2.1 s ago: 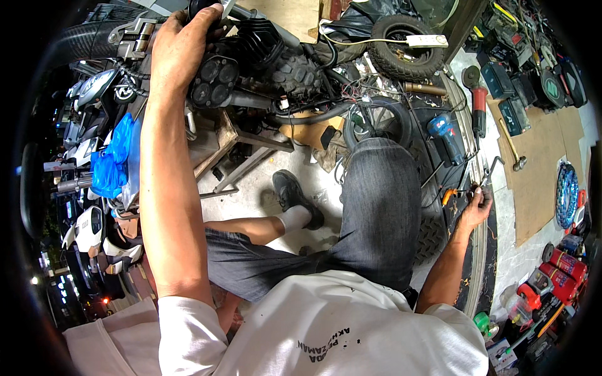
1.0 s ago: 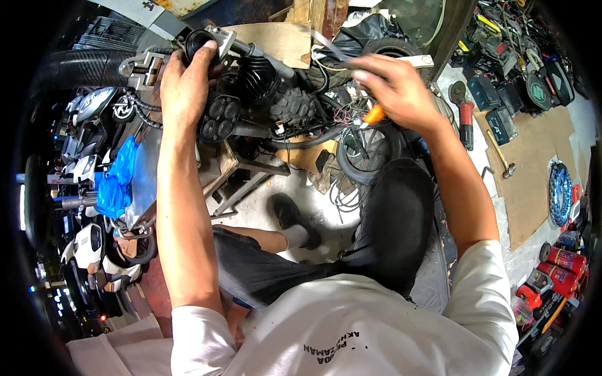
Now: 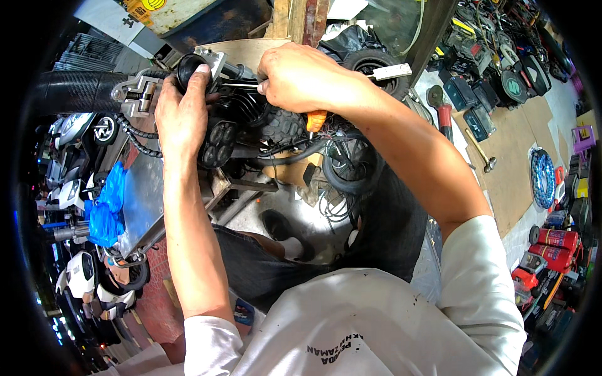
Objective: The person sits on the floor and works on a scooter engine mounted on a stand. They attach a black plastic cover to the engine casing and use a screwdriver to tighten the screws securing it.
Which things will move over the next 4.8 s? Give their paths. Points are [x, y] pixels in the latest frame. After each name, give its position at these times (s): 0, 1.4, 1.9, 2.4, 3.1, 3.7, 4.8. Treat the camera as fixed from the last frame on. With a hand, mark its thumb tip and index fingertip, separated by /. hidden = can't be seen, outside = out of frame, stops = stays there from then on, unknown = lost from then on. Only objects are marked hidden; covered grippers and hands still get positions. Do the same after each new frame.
orange T-handle hex screwdriver: [306, 108] [302, 111] [280, 89] [309, 109] [313, 105] [291, 111] [281, 119]
round black horn-like cover with bracket: [192, 72] [184, 78] hidden hidden hidden [207, 11] [193, 33]
left hand: [202, 66]/[197, 74] [189, 74]/[192, 77] [256, 125]/[248, 94] [257, 126]/[254, 90] [260, 127]/[249, 97] [210, 9]/[198, 14] [194, 10]/[180, 30]
right hand: [269, 89]/[275, 85] [272, 86]/[278, 81] [277, 83]/[288, 78] [278, 80]/[283, 75] [319, 94]/[313, 103] [298, 117]/[294, 112] [288, 121]/[279, 119]

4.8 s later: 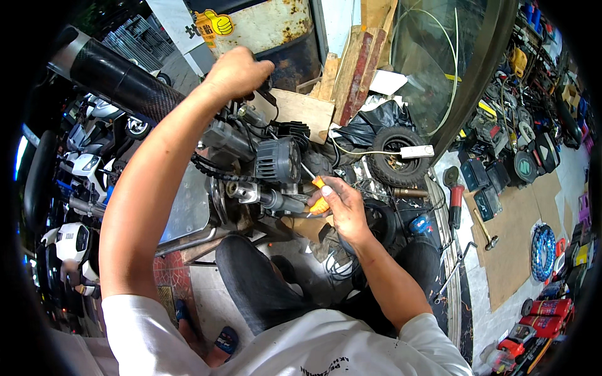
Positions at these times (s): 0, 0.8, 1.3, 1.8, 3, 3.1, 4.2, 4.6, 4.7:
orange T-handle hex screwdriver: [318, 183] [317, 184] [316, 184] [325, 175] [337, 165] [338, 165] [350, 131] [343, 131] [343, 131]
round black horn-like cover with bracket: [261, 83] [281, 94] [279, 99] [277, 104] [273, 100] [273, 100] [276, 112] stops
left hand: [267, 62]/[250, 74] [294, 73]/[292, 87] [280, 105]/[267, 110] [286, 96]/[281, 110] [285, 90]/[281, 102] [285, 90]/[281, 103] [286, 95]/[277, 107] [283, 99]/[272, 112] [283, 100]/[272, 114]
right hand: [324, 187]/[316, 182] [324, 188]/[314, 182] [322, 188]/[314, 183] [330, 179]/[323, 175] [345, 168]/[337, 164] [346, 168]/[338, 164] [360, 130]/[354, 132] [352, 129]/[347, 133] [352, 130]/[346, 133]

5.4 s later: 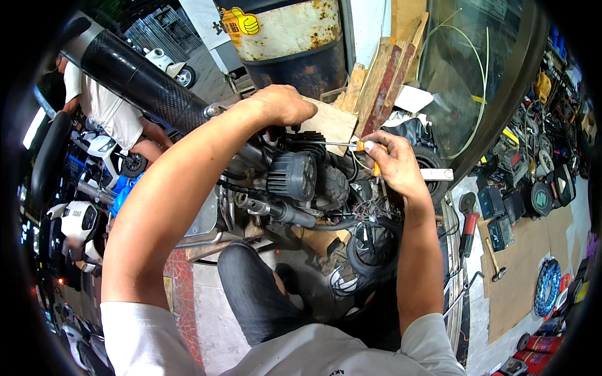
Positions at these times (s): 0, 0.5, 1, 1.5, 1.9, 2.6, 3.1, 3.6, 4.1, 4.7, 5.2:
orange T-handle hex screwdriver: [359, 146] [352, 142] [361, 144] [365, 195] [374, 191] [367, 205] [357, 211] [357, 207] [368, 207] stops
round black horn-like cover with bracket: [293, 126] [304, 131] [318, 137] stops
scooter steering column and fork with lamps: [216, 115] [216, 115] [210, 126] [214, 137] [220, 137] [221, 138] [226, 137] stops
left hand: [306, 111]/[291, 116] [296, 104]/[288, 104] [335, 160]/[332, 148] [320, 213]/[312, 206] [327, 210]/[321, 175] [328, 214]/[319, 172] [327, 209]/[324, 195] [337, 199]/[333, 197] [340, 199]/[338, 190] stops
right hand: [368, 144]/[364, 147] [356, 141]/[355, 143] [357, 132]/[354, 136] [370, 197]/[372, 190] [380, 190]/[375, 184] [375, 205]/[369, 198] [364, 216]/[364, 204] [376, 206]/[368, 196] [392, 209]/[388, 189] [402, 212]/[396, 220] [401, 209]/[373, 232]

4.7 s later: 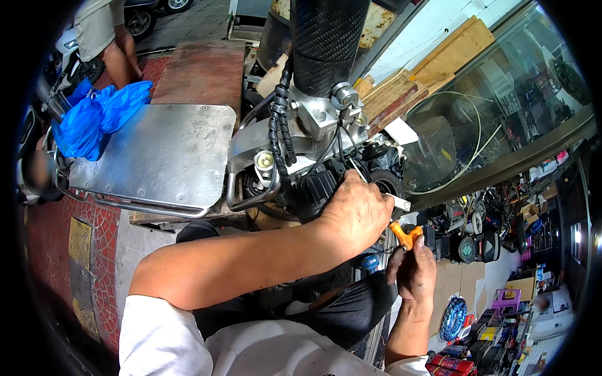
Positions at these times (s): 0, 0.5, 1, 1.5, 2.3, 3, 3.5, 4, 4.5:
orange T-handle hex screwdriver: [397, 229] [396, 229] [392, 226] [384, 227] [382, 224] [384, 220] [371, 214] [369, 209] [364, 201]
round black horn-like cover with bracket: [377, 151] [377, 151] [377, 151] [377, 151] [377, 151] [377, 151] [377, 151] [382, 152] [361, 140]
scooter steering column and fork with lamps: [327, 113] [327, 113] [327, 113] [327, 113] [327, 113] [327, 113] [328, 109] [307, 112] [311, 91]
left hand: [373, 212]/[371, 204] [372, 210]/[370, 202] [370, 206]/[368, 200] [360, 205]/[365, 197] [359, 202]/[363, 196] [357, 200]/[362, 195] [367, 186]/[369, 177] [371, 152]/[375, 129] [328, 141]/[330, 118]
right hand: [423, 241]/[405, 242] [418, 237]/[390, 249] [424, 231]/[401, 234] [409, 236]/[389, 249] [405, 235]/[382, 245] [408, 237]/[417, 224] [403, 229]/[372, 225] [397, 227]/[372, 227] [390, 141]/[359, 145]

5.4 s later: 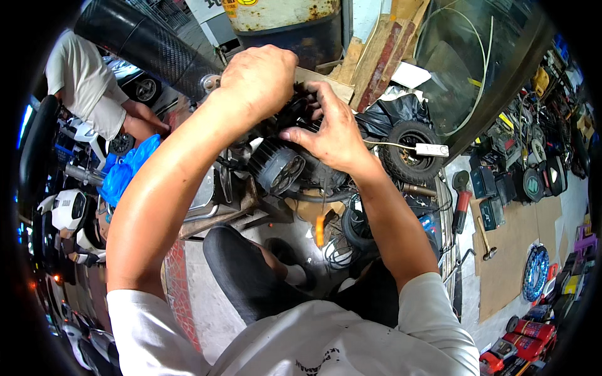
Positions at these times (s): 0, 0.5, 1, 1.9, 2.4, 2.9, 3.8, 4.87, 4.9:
round black horn-like cover with bracket: [296, 99] [279, 105] [283, 118] [278, 119] [282, 120] [294, 105] [295, 84] [284, 84] [283, 85]
left hand: [277, 79]/[276, 72] [280, 111]/[273, 86] [269, 126]/[286, 91] [275, 141]/[286, 110] [279, 137]/[287, 108] [287, 113]/[278, 94] [294, 86]/[282, 66] [291, 77]/[266, 68] [291, 77]/[267, 69]
right hand: [286, 136]/[301, 94] [309, 120]/[303, 98] [295, 109]/[290, 102] [291, 101]/[293, 101] [295, 100]/[302, 102] [299, 112]/[300, 104] [328, 119]/[324, 112] [314, 110]/[317, 98] [317, 111]/[316, 96]

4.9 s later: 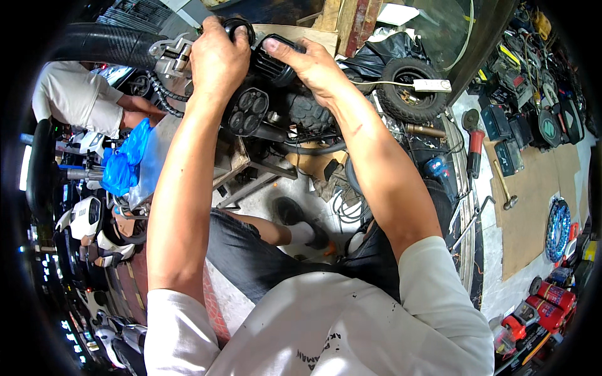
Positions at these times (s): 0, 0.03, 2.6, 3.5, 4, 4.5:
orange T-handle hex screwdriver: [329, 249] [329, 249] [338, 244] [385, 90] [324, 72] [323, 65]
right hand: [267, 46]/[283, 41] [269, 46]/[282, 40] [332, 254]/[334, 250] [379, 103]/[376, 84] [323, 85]/[316, 69] [332, 83]/[312, 64]

